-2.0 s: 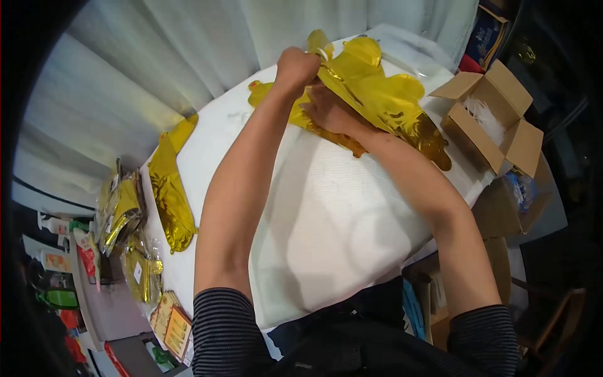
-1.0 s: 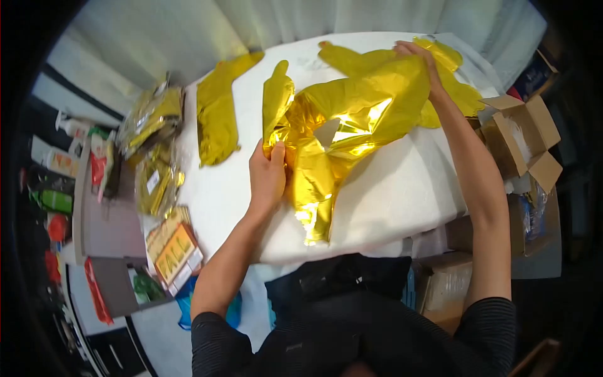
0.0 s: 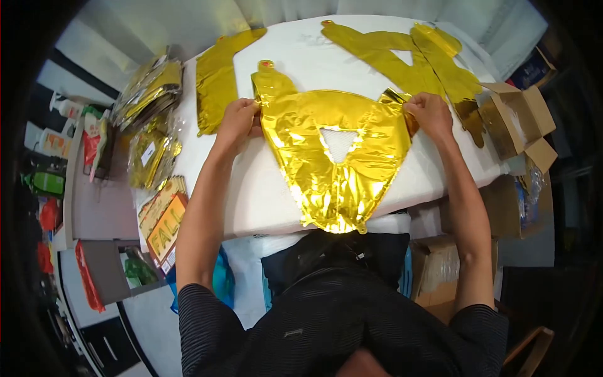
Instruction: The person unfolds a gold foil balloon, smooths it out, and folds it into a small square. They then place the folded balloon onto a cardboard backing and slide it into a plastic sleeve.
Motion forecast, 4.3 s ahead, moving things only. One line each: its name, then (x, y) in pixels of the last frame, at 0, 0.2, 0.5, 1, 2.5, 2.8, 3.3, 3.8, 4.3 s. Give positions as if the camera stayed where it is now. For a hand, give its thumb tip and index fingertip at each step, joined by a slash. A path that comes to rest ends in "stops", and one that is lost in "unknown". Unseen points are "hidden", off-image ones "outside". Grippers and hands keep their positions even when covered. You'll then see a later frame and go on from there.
gold foil letter A balloon: (337, 165) (336, 166) (336, 165) (342, 150) (279, 146) stops
left hand: (257, 102)/(262, 107) (261, 96)/(260, 102) (265, 106)/(259, 100) (265, 105)/(262, 101) (268, 168)/(265, 162) (229, 175)/(225, 159) (208, 115)/(206, 111) (209, 109)/(208, 107) (204, 113)/(207, 107)
right hand: (404, 107)/(412, 105) (410, 102)/(418, 93) (413, 112)/(419, 108) (409, 75)/(418, 65) (227, 131)/(217, 124) (226, 118)/(219, 113) (223, 119)/(222, 104) (222, 133)/(209, 125) (220, 118)/(217, 108)

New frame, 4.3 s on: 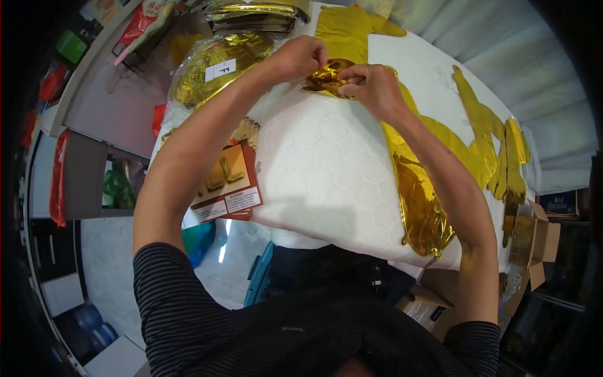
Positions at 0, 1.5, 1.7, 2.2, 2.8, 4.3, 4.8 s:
gold foil letter L balloon: (341, 45) (342, 46) (342, 46) (343, 42) (344, 43) (504, 7) (440, 166)
left hand: (320, 69)/(325, 64) (330, 76)/(324, 71) (328, 74)/(324, 70) (322, 68)/(319, 63) (326, 81)/(319, 44) (427, 8)/(406, 28) (451, 113)/(447, 109)
right hand: (342, 89)/(342, 77) (341, 83)/(343, 71) (339, 80)/(340, 66) (329, 76)/(342, 38) (331, 68)/(331, 65) unknown

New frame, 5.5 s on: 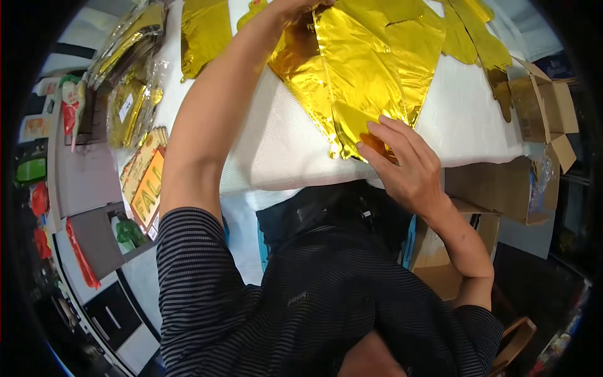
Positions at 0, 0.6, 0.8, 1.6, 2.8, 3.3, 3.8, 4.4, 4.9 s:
gold foil letter L balloon: (363, 66) (358, 63) (358, 60) (350, 60) (350, 58) (361, 15) stops
left hand: (330, 3)/(324, 4) outside outside outside (312, 1)/outside outside (425, 15)/(422, 5) (463, 44)/(475, 33) (468, 41)/(473, 39)
right hand: (381, 154)/(368, 145) (372, 156)/(365, 151) (369, 161)/(365, 153) (360, 163)/(364, 148) (368, 158)/(370, 143) (483, 64)/(484, 57) (495, 63)/(493, 62) (493, 50)/(493, 48) (500, 28)/(501, 27)

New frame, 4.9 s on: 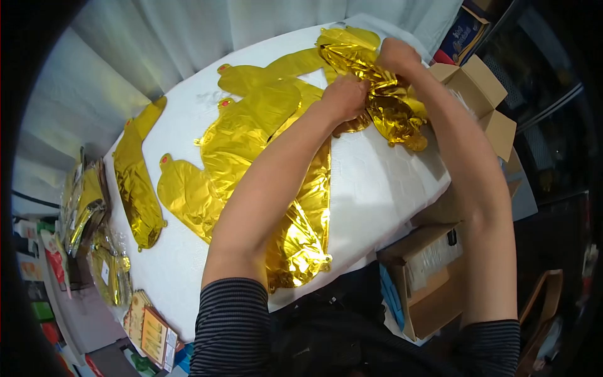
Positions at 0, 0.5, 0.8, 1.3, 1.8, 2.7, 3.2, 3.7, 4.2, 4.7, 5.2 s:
gold foil lobed balloon with stem: (377, 75) outside (436, 25) (355, 86) (338, 97) (261, 199) (260, 202) (258, 204) (257, 202) (256, 201) (252, 197)
left hand: (358, 97)/(362, 90) (362, 103)/(372, 90) (372, 50)/(372, 54) (323, 66)/(330, 63) outside (215, 117)/(213, 117) unknown

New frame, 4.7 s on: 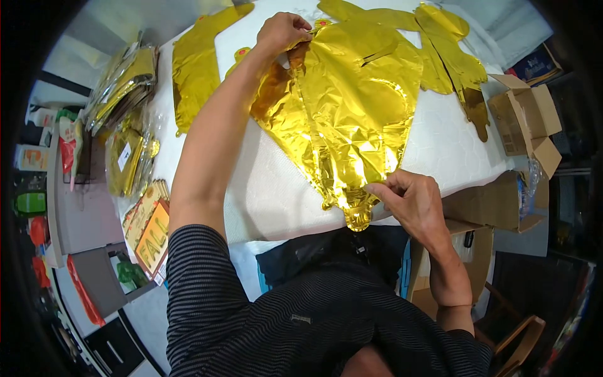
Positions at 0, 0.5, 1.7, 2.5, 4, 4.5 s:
gold foil letter A balloon: (290, 127) (290, 127) (300, 121) (295, 122) (330, 124) (334, 122)
gold foil lobed balloon with stem: (351, 106) (352, 99) (363, 100) stops
left hand: (308, 37)/(306, 29) (309, 39)/(307, 30) (243, 97)/(254, 108) (252, 83)/(243, 92) (313, 116)/(307, 75) (320, 120)/(321, 81)
right hand: (377, 188)/(388, 192) (345, 144)/(344, 115) (335, 149)/(337, 122) stops

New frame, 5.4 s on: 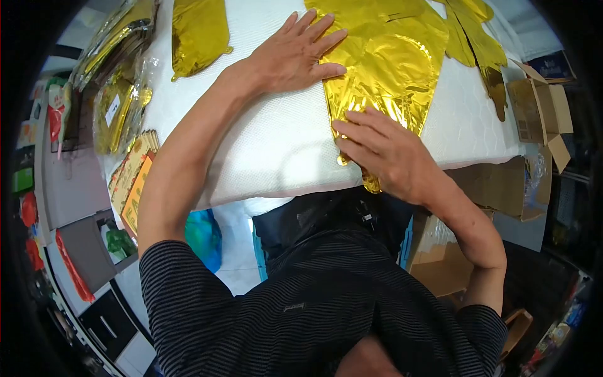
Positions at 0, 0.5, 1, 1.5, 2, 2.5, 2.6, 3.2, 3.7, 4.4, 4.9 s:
gold foil letter A balloon: (353, 80) (360, 88) (358, 78) (373, 86) (387, 80) (391, 75) (392, 75) (382, 63) (372, 52) (368, 67) (364, 69)
gold foil lobed balloon with stem: (379, 58) (379, 58) (379, 58) (379, 58) (391, 51) (388, 48) (388, 48) (371, 70) (374, 93) (369, 106) (370, 108)
left hand: (342, 69)/(341, 28) (340, 72)/(342, 30) (352, 53)/(351, 17) (354, 57)/(356, 22) (355, 58)/(356, 23) (355, 57)/(354, 22) (356, 58)/(355, 22) (355, 58)/(351, 24) (357, 56)/(359, 21) (350, 57)/(360, 29) (352, 58)/(362, 30)
right hand: (363, 156)/(344, 140) (372, 75)/(356, 46) (370, 72)/(357, 50) (445, 42)/(448, 41) (423, 9)/(439, 26) (407, 2)/(424, 7) outside/(424, 1) outside (415, 2)/outside (384, 56)/(378, 34) (363, 41)/(359, 16)

